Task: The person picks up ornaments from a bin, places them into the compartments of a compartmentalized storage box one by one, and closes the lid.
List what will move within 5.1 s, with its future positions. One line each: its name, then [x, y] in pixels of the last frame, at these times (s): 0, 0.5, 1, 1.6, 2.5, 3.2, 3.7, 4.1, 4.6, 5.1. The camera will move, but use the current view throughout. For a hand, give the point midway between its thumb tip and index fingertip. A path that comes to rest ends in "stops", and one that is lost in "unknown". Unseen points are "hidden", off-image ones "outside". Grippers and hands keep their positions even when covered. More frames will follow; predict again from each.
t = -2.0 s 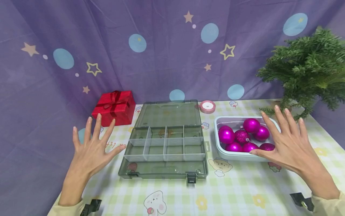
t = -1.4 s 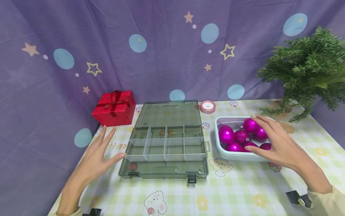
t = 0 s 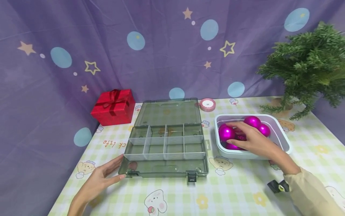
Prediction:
magenta ball ornament: [227, 134] [228, 130] [219, 122] [199, 122] [194, 133] stops
right hand: [222, 134] [223, 129] [215, 121] [195, 120] [205, 119] [240, 119] [253, 120] [249, 122] [246, 122] [244, 121]

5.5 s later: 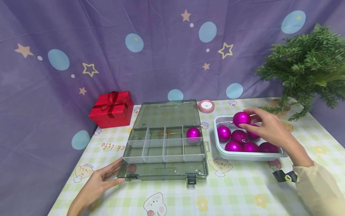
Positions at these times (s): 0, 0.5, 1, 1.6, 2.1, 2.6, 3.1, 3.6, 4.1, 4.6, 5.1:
magenta ball ornament: [242, 120] [225, 117] [204, 119] [183, 121] [173, 136] stops
right hand: [238, 119] [221, 116] [200, 117] [178, 120] [175, 123] [191, 119] [215, 120] [224, 125] [219, 129] [219, 131] [220, 129]

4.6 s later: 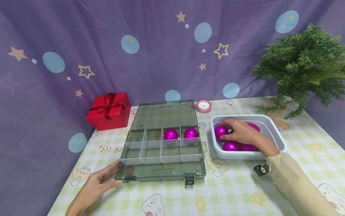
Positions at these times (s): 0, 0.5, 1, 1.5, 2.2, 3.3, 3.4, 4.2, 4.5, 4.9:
magenta ball ornament: [220, 133] [221, 129] [216, 123] [199, 123] [172, 125] [155, 137] stops
right hand: [216, 131] [217, 128] [214, 122] [197, 121] [169, 125] [156, 127] [160, 126] [198, 121] [212, 122] [228, 124]

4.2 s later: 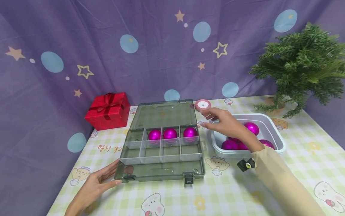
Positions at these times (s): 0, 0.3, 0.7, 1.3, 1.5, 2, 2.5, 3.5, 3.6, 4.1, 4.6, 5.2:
glittery magenta ball ornament: [234, 139] [234, 139] [234, 139] [234, 139] [234, 139] [234, 139] [232, 135] [226, 126] [224, 125] [208, 122] [184, 123] [161, 126]
right hand: [198, 121] [211, 121] [227, 123] [236, 129] [236, 131] [233, 134] [229, 135] [223, 126] [221, 125] [205, 122] [181, 123] [156, 125]

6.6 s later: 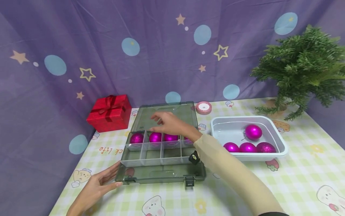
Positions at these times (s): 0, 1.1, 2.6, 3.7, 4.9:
magenta ball ornament: [231, 148] [231, 148] [229, 148] [228, 141] [215, 130]
right hand: [146, 124] [196, 124] [225, 145] [224, 139] [212, 129]

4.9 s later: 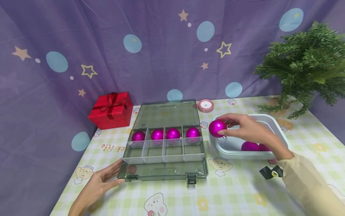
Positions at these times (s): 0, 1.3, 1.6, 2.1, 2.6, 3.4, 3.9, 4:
magenta ball ornament: [217, 128] [195, 137] [195, 138] [193, 147] stops
right hand: [215, 127] [191, 137] [190, 137] [195, 134] [217, 128] [245, 126] [249, 126] [250, 126]

